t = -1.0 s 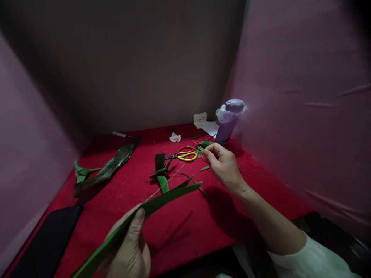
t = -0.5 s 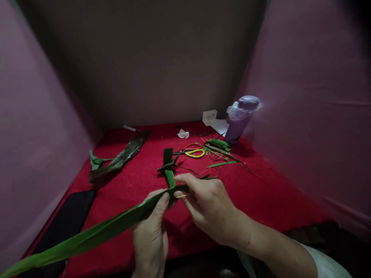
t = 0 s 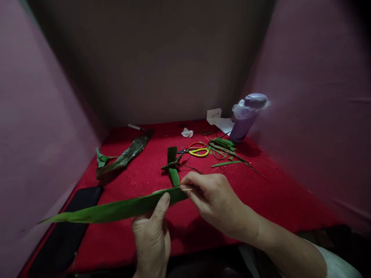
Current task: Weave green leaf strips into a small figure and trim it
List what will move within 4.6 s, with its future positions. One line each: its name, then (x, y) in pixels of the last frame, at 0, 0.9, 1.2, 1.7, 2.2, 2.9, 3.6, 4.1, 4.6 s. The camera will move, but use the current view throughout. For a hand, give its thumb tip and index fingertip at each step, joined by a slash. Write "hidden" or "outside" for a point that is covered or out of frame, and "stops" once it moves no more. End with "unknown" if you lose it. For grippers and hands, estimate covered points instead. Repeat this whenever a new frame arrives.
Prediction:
long green leaf: (122, 209) (143, 180) (151, 191) (153, 198) (153, 196) (132, 192) (139, 193) (127, 195) (146, 190)
yellow-handled scissors: (195, 151) (195, 151) (192, 149) (206, 143) (215, 210) (214, 206) (208, 205) (209, 204) (205, 207)
left hand: (169, 194)/(161, 190) (159, 177)/(152, 176) (159, 185)/(155, 181) (159, 190)/(154, 185) (166, 193)/(161, 189) (157, 187)/(149, 185) (157, 187)/(151, 185) (156, 190)/(150, 188) (164, 187)/(159, 185)
right hand: (187, 189)/(185, 193) (217, 154)/(213, 155) (196, 148)/(195, 146) (212, 145)/(204, 136) (221, 231)/(205, 201) (221, 227)/(202, 198) (211, 236)/(204, 197) (215, 224)/(204, 196) (206, 230)/(199, 195)

